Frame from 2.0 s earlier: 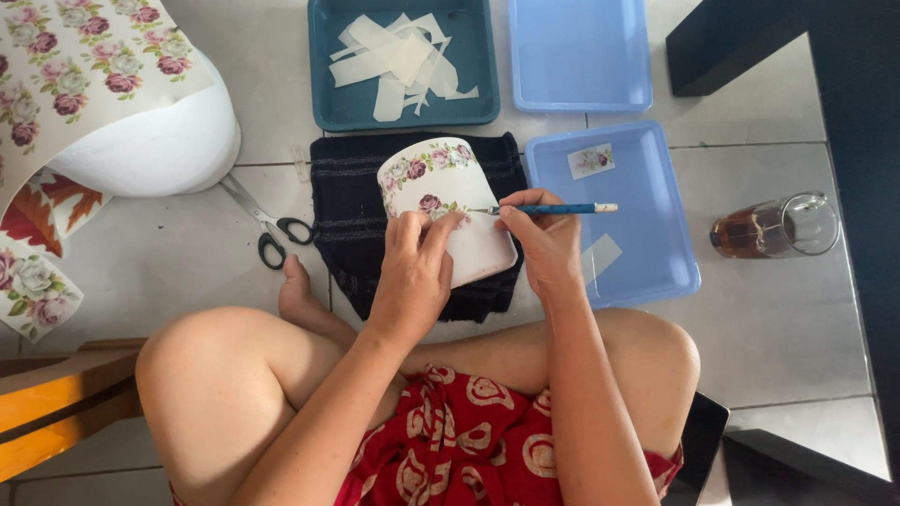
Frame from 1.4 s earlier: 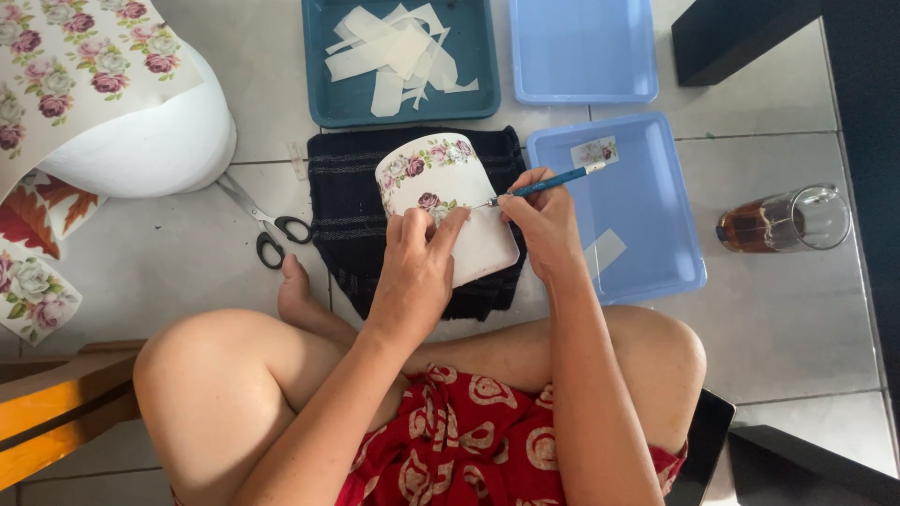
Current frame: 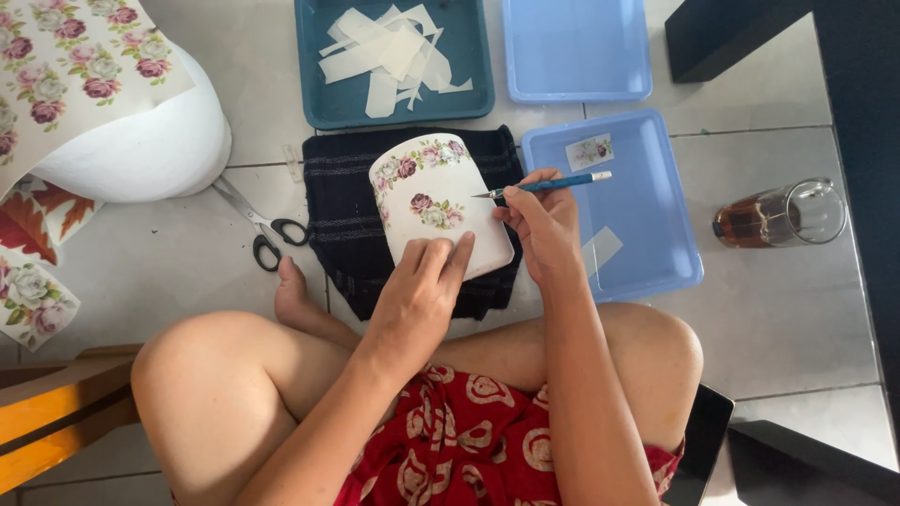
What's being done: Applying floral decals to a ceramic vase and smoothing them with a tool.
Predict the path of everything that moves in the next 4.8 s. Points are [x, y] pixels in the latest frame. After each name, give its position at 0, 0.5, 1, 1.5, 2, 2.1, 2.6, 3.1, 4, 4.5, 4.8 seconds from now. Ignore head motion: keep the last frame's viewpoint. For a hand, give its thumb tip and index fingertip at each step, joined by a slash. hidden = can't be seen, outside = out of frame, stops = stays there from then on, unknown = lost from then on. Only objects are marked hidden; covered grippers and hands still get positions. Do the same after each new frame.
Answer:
white ceramic vase with floral border: [442, 205] [441, 220] [443, 225] [437, 234] [432, 232] [435, 226] [434, 214] [435, 211] [442, 225] [416, 217] [421, 216]
blue craft knife: [544, 186] [562, 208] [559, 222] [560, 234] [515, 263] [516, 256] [519, 242] [521, 240] [547, 228] [426, 247] [419, 252]
small rose decal: [437, 211] [437, 211] [437, 211] [437, 211] [437, 211] [437, 211] [437, 211] [437, 211] [437, 211] [433, 194] [425, 196]
left hand: [450, 263]/[475, 235] [456, 292]/[465, 288] [396, 255]/[412, 242] [451, 305]/[457, 278] [418, 262]/[420, 247] [386, 202]/[384, 189] [365, 100]/[359, 100] [374, 84]/[369, 75] [411, 176]/[417, 153] [413, 169]/[408, 151] [411, 168]/[408, 150]
right hand: [509, 189]/[524, 186] [528, 205]/[542, 207] [527, 221]/[541, 220] [523, 231]/[538, 230] [465, 272]/[501, 242] [467, 268]/[503, 236] [469, 268]/[501, 226] [473, 268]/[501, 225] [522, 208]/[538, 203] [408, 252]/[417, 226] [405, 259]/[405, 233]

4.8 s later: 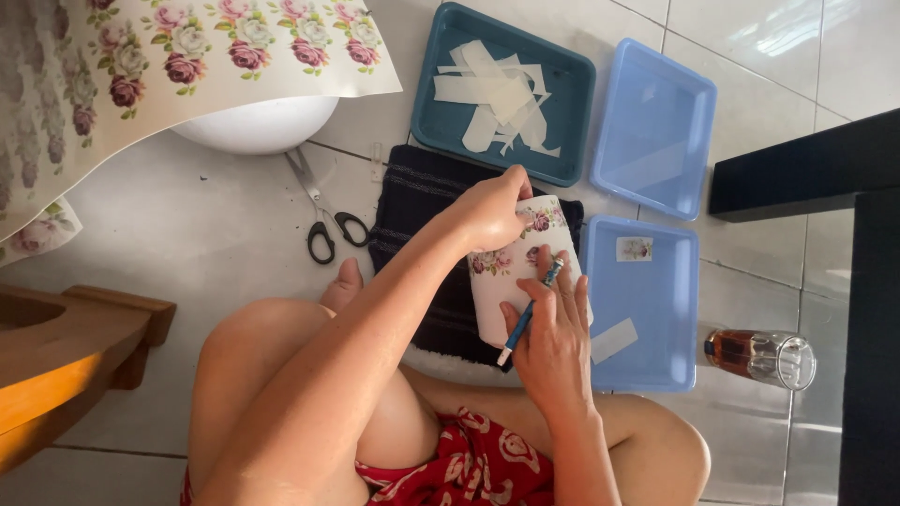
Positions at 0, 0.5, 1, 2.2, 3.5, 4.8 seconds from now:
blue craft knife: [529, 312] [581, 305] [580, 299] [610, 289] [602, 303] [605, 285]
small rose decal: [546, 260] [535, 258] [533, 261] [520, 267] [515, 270] [535, 254]
left hand: [523, 222]/[521, 201] [534, 249]/[521, 208] [525, 259]/[512, 211] [537, 238]/[514, 216] [544, 247]/[504, 214] [524, 253]/[509, 199]
right hand: [505, 311]/[524, 290] [551, 292]/[569, 291] [548, 286]/[568, 281] [594, 274]/[590, 271] [586, 288]/[582, 288] [597, 264]/[578, 253]

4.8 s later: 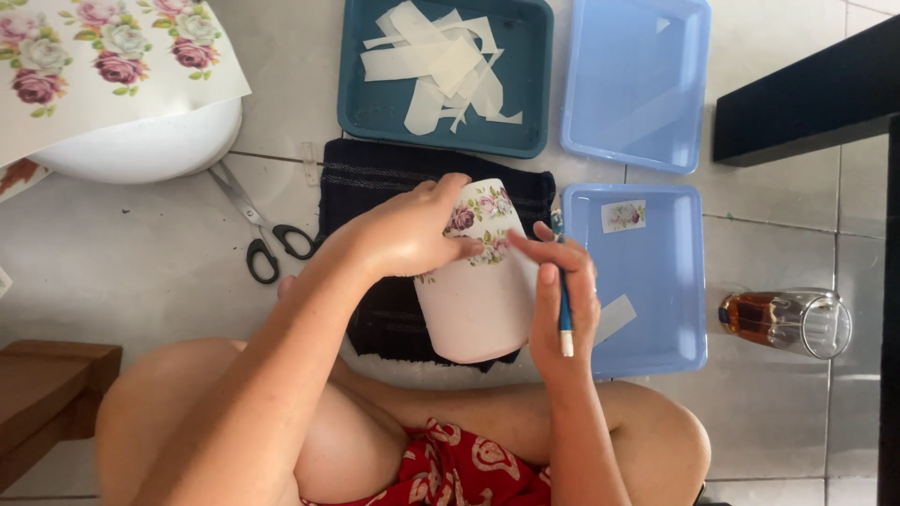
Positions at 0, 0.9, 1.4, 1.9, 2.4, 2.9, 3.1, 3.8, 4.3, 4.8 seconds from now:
blue craft knife: [562, 285] [587, 279] [532, 283] [555, 288] [558, 289] [551, 283] [541, 297] [544, 292] [537, 292] [551, 292]
small rose decal: [488, 249] [483, 254] [510, 249] stops
left hand: [478, 248]/[461, 182] [476, 218]/[456, 179] [475, 211]/[505, 183] [488, 246]/[507, 181] [490, 241]/[508, 178] [478, 229]/[509, 178] [477, 226]/[510, 180] [482, 222]/[511, 179] [492, 238]/[514, 180] [487, 243]/[511, 181]
right hand: [549, 262]/[531, 247] [562, 256]/[567, 244] [498, 267]/[506, 258] [526, 267]/[531, 263] [528, 267]/[535, 259] [522, 269]/[523, 269] [510, 277]/[511, 276] [495, 278]/[516, 269] [493, 278]/[509, 275] [515, 268]/[530, 270]

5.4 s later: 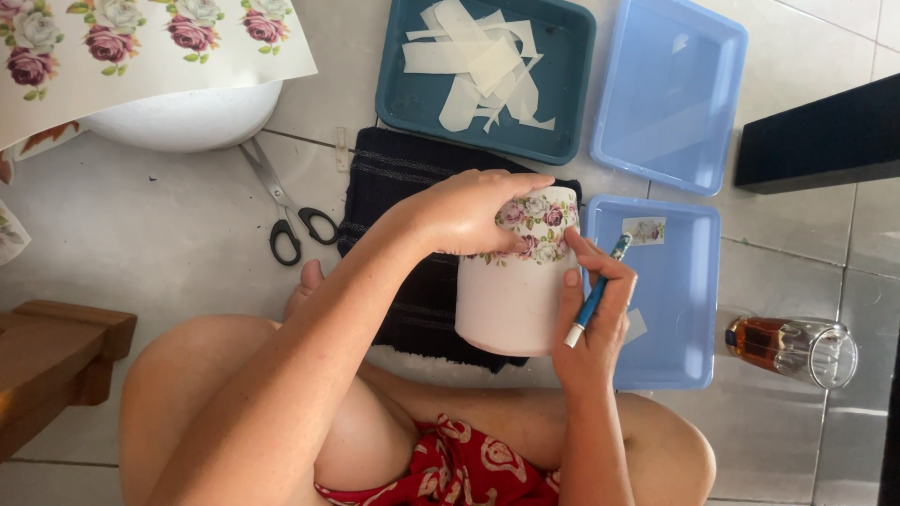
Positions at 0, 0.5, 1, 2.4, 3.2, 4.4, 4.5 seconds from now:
blue craft knife: [598, 290] [599, 298] [630, 294] [615, 292] [604, 294] [588, 296] [596, 297]
small rose decal: [540, 249] [538, 250] [559, 254] [551, 252] [549, 252] [554, 246] [559, 245]
left hand: [519, 247]/[545, 183] [517, 238]/[543, 183] [521, 214]/[549, 195] [533, 251]/[542, 198] [531, 247]/[540, 198] [521, 211]/[568, 183] [522, 210]/[568, 182]
right hand: [573, 268]/[581, 266] [573, 274]/[580, 274] [599, 271]/[617, 276] [585, 270]/[597, 275] [579, 270]/[590, 276] [563, 273]/[568, 280] [570, 271]/[573, 278]

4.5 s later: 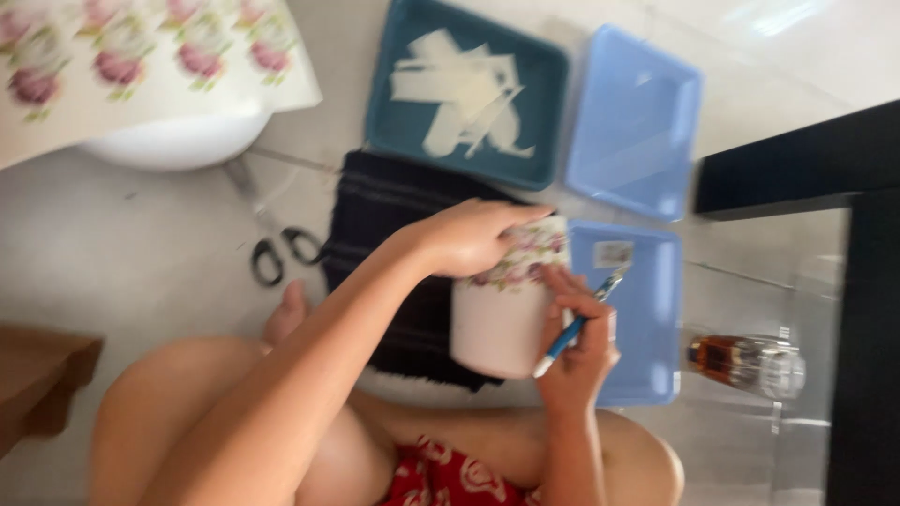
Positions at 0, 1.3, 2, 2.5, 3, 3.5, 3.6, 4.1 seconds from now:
white ceramic vase with floral border: [509, 295] [508, 318] [540, 336] [542, 333] [535, 333] [534, 334] [531, 331] [515, 317]
blue craft knife: [579, 322] [566, 346] [593, 366] stops
left hand: [510, 240]/[551, 215] [429, 310]/[456, 293] [399, 414]/[417, 385] [369, 431]/[384, 404] unknown
right hand: [556, 297]/[558, 304] [498, 352]/[576, 324] [523, 362]/[593, 344] [527, 361]/[596, 344] [521, 363]/[589, 347] [519, 365]/[589, 349] [521, 363]/[589, 347] [565, 348]/[590, 339]

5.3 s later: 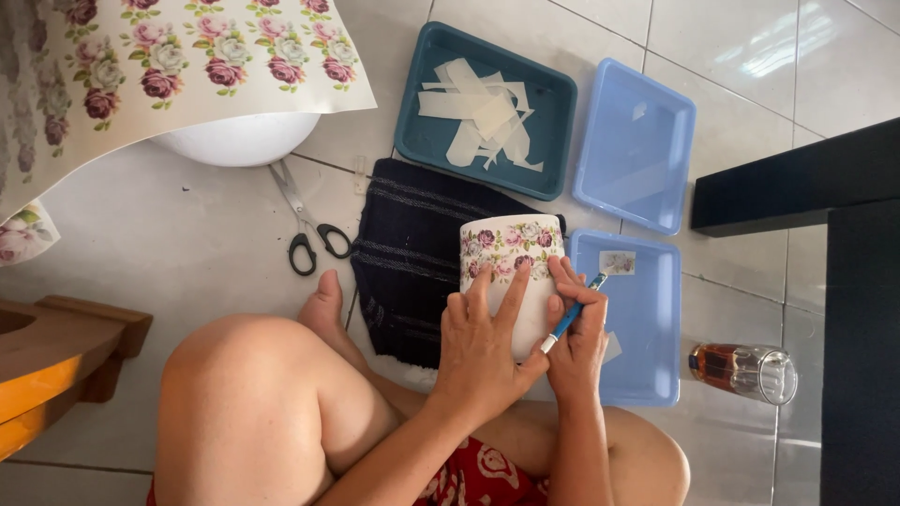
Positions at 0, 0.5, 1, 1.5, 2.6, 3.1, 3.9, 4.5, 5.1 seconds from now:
white ceramic vase with floral border: [513, 285] [513, 282] [511, 282] [511, 283] [510, 282] [514, 283] [552, 271] [522, 286] [521, 297]
blue craft knife: [574, 312] [576, 303] [578, 303] [573, 306] [569, 304] [593, 306] [635, 327] [607, 354] [592, 360]
left hand: [539, 347]/[526, 268] [542, 342]/[526, 266] [541, 342]/[524, 266] [541, 340]/[524, 266] [536, 343]/[523, 260] [541, 345]/[497, 270] [516, 338]/[507, 300] [505, 325]/[478, 294] [494, 323]/[449, 294]
right hand: [549, 297]/[561, 296] [553, 294]/[566, 288] [550, 295]/[567, 286] [550, 293]/[560, 294] [547, 294]/[548, 293] [571, 293]/[582, 289] [618, 304]/[627, 307] [577, 332]/[594, 332] [558, 345]/[578, 339]

